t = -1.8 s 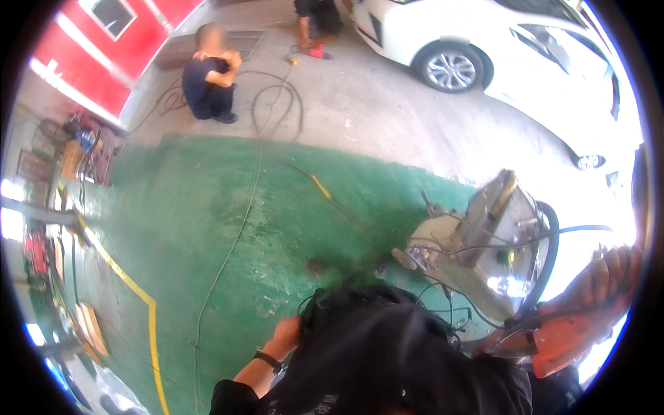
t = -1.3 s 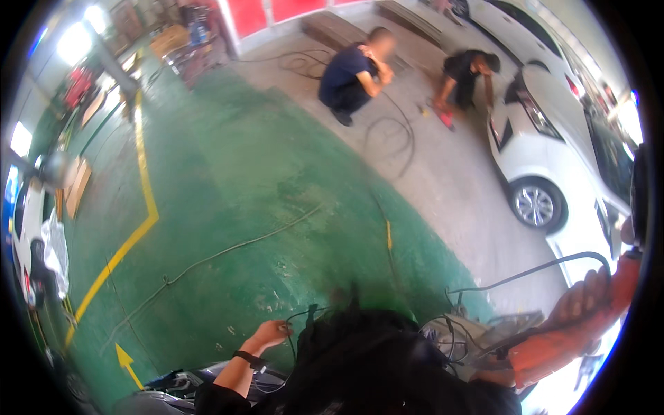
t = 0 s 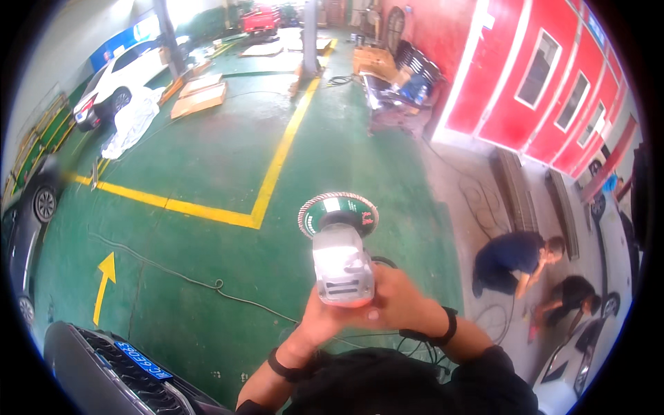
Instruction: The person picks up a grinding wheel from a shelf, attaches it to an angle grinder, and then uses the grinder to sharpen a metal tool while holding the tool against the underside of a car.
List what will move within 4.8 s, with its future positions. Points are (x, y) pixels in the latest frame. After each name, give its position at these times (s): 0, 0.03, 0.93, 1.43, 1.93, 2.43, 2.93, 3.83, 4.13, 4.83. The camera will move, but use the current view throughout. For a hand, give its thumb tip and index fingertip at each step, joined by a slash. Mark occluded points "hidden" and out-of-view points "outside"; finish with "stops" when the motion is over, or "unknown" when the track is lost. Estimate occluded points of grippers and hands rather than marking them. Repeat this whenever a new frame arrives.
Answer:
orange angle grinder: (343, 278) (328, 264) (133, 141) (97, 168) (77, 173) (65, 177) (57, 179) (50, 163) (49, 159) (50, 152)
flap disc with gray rim: (338, 213) (323, 200) (122, 128) (82, 165) (66, 171) (56, 176) (49, 179) (47, 162) (48, 154) (51, 146)
left hand: (377, 311)/(366, 270) (359, 296)/(349, 256) (136, 144)/(138, 137) (94, 169)/(93, 169) (74, 160)/(73, 169) (62, 167)/(63, 175) (53, 178)/(55, 182) (48, 164)/(50, 164) (47, 160)/(50, 158) (47, 151)/(52, 151)
right hand: (344, 318)/(346, 276) (330, 305)/(332, 264) (186, 135)/(181, 140) (180, 116)/(179, 120) (151, 116)/(150, 116) (158, 99)/(157, 102) (90, 125)/(90, 127) (53, 155)/(53, 157) (49, 149)/(48, 153) (50, 145)/(50, 146)

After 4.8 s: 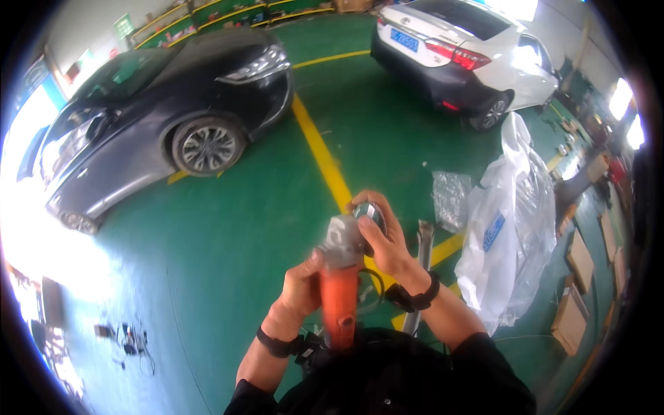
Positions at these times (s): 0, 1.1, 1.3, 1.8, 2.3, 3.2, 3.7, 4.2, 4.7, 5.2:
orange angle grinder: (339, 280) (323, 67) (322, 55) (320, 35) (318, 27) (309, 15) (305, 11) (299, 9) stops
flap disc with gray rim: (370, 221) (337, 49) (334, 40) (330, 28) (324, 21) (314, 12) (307, 6) stops
left hand: (311, 247)/(349, 246) (318, 53)/(330, 60) (318, 43)/(330, 49) (317, 27)/(327, 33) (313, 21)/(321, 26) (305, 11)/(311, 15) (301, 8)/(305, 10) (297, 6)/(301, 9) stops
right hand: (363, 219)/(358, 202) (329, 46)/(334, 46) (327, 39)/(332, 37) (324, 29)/(327, 23) (322, 16)/(322, 21) (312, 7)/(310, 11) (306, 3)/(305, 5) (302, 2)/(302, 4) stops

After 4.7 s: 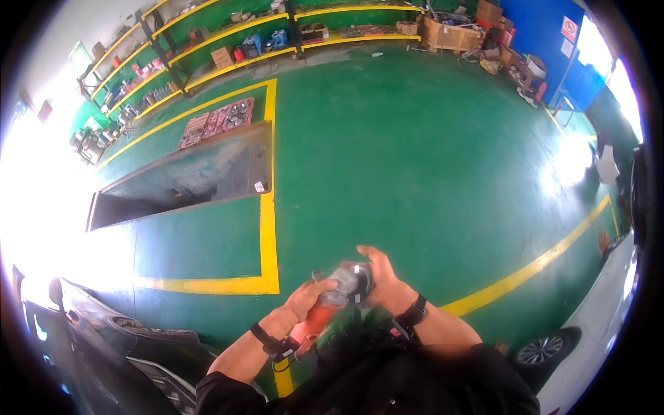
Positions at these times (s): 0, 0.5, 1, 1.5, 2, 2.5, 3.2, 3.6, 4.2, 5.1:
orange angle grinder: (327, 304) (333, 210) (335, 118) (342, 79) (330, 38) (334, 22) (325, 12) (316, 7) outside outside
flap disc with gray rim: (363, 281) (365, 184) (358, 108) (355, 69) (342, 31) (342, 16) (331, 7) (320, 2) outside outside
left hand: (333, 284)/(341, 286) (341, 184)/(347, 190) (339, 104)/(345, 114) (340, 70)/(345, 75) (327, 29)/(334, 34) (329, 15)/(335, 20) (320, 7)/(325, 10) (311, 3)/(315, 6) outside outside
right hand: (360, 248)/(343, 263) (353, 174)/(350, 175) (351, 99)/(345, 103) (353, 60)/(348, 62) (347, 26)/(344, 31) (343, 12)/(341, 15) (332, 3)/(329, 6) outside outside outside

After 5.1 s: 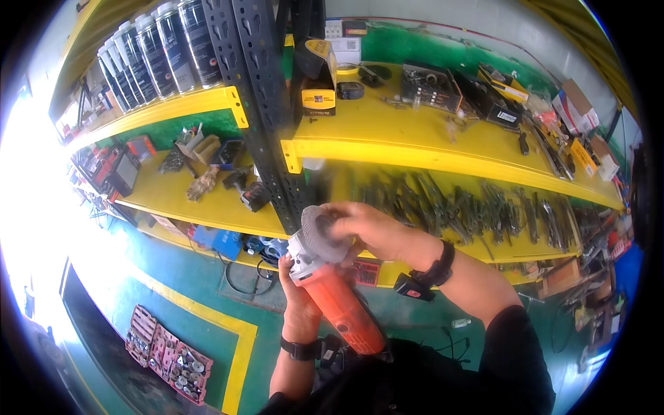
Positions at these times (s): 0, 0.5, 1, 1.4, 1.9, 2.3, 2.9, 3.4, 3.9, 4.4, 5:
orange angle grinder: (332, 296) (334, 288) (339, 288) (316, 294) (278, 304) (247, 310) (250, 308) (278, 307) (298, 325) (300, 372) outside
flap disc with gray rim: (324, 233) (326, 225) (384, 173) (396, 111) (388, 113) (388, 113) (388, 113) (388, 113) (388, 113) (388, 113) hidden
thin green grinding wheel: (378, 72) (378, 72) (378, 72) (378, 72) (378, 72) (377, 77) (375, 70) (375, 43) (250, 271) (233, 342) outside
left hand: (277, 254)/(324, 243) (279, 248)/(327, 237) (278, 252)/(330, 248) (253, 264)/(304, 258) (217, 296)/(251, 279) (219, 316)/(240, 307) (228, 306)/(238, 293) (224, 292)/(250, 277) (227, 304)/(263, 279) (229, 364)/(254, 338) outside
right hand: (326, 231)/(317, 218) (331, 216)/(318, 217) (390, 167)/(380, 172) (402, 108)/(396, 113) (387, 57)/(394, 59) (376, 75)/(384, 67) (378, 59)/(386, 55) (385, 28)/(391, 33) (249, 248)/(259, 249) (224, 328)/(234, 326) outside

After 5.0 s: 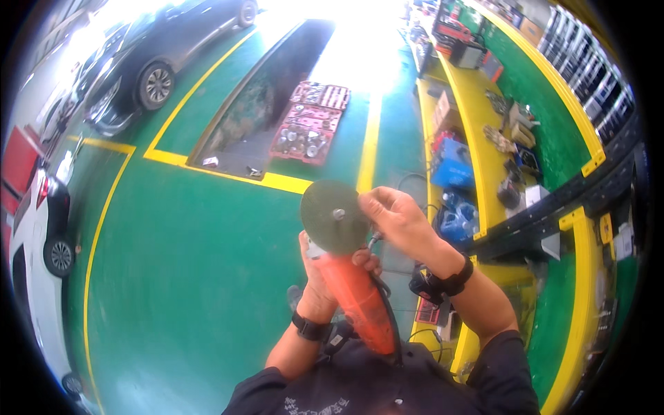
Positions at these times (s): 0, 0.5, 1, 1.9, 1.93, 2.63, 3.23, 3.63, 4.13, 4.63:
orange angle grinder: (353, 290) (259, 285) (174, 281) (113, 221) (112, 219) (93, 192) (85, 182) (79, 175) (75, 185) (74, 191)
thin green grinding wheel: (336, 216) (248, 208) (163, 213) (105, 197) (104, 197) (89, 176) (80, 173) (74, 171) (67, 181) (65, 188)
small metal lock nut: hidden (250, 190) (135, 223) (90, 191) (89, 190) (76, 171) (70, 165) (65, 163) (58, 170) (57, 175)
left hand: (303, 228)/(358, 228) (210, 238)/(250, 231) (140, 247)/(162, 232) (93, 223)/(104, 198) (92, 221)/(103, 196) (79, 197)/(88, 177) (74, 190)/(81, 169) (67, 187)/(74, 169) (62, 198)/(70, 176) (61, 205)/(67, 182)
right hand: (362, 202)/(360, 209) (245, 205)/(246, 188) (140, 235)/(131, 215) (93, 195)/(88, 188) (92, 194)/(88, 188) (80, 171)/(74, 168) (71, 168)/(69, 164) (68, 163)/(62, 162) (62, 171)/(55, 169) (59, 177)/(53, 178)

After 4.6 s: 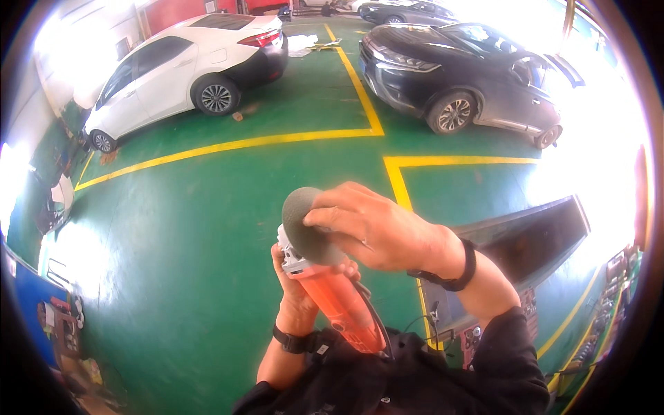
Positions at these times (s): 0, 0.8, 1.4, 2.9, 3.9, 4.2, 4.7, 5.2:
thin green grinding wheel: (313, 225) (302, 231) (304, 233) (318, 228) (356, 232) (356, 238) (348, 242) (353, 246)
small metal lock nut: (334, 220) (306, 231) (307, 229) (323, 226) hidden hidden hidden hidden
left hand: (270, 240)/(332, 229) (269, 243)/(329, 237) (268, 247)/(332, 236) (277, 242)/(338, 228) (314, 248)/(338, 244) (315, 250)/(339, 249) (308, 253)/(337, 253) (311, 257)/(339, 256)
right hand: (334, 238)/(315, 217) (320, 242)/(304, 222) (311, 245)/(326, 225) (366, 237)/(355, 226) (342, 258)/(347, 199) (340, 264)/(346, 198) (345, 250)/(338, 208) (350, 264)/(347, 210)

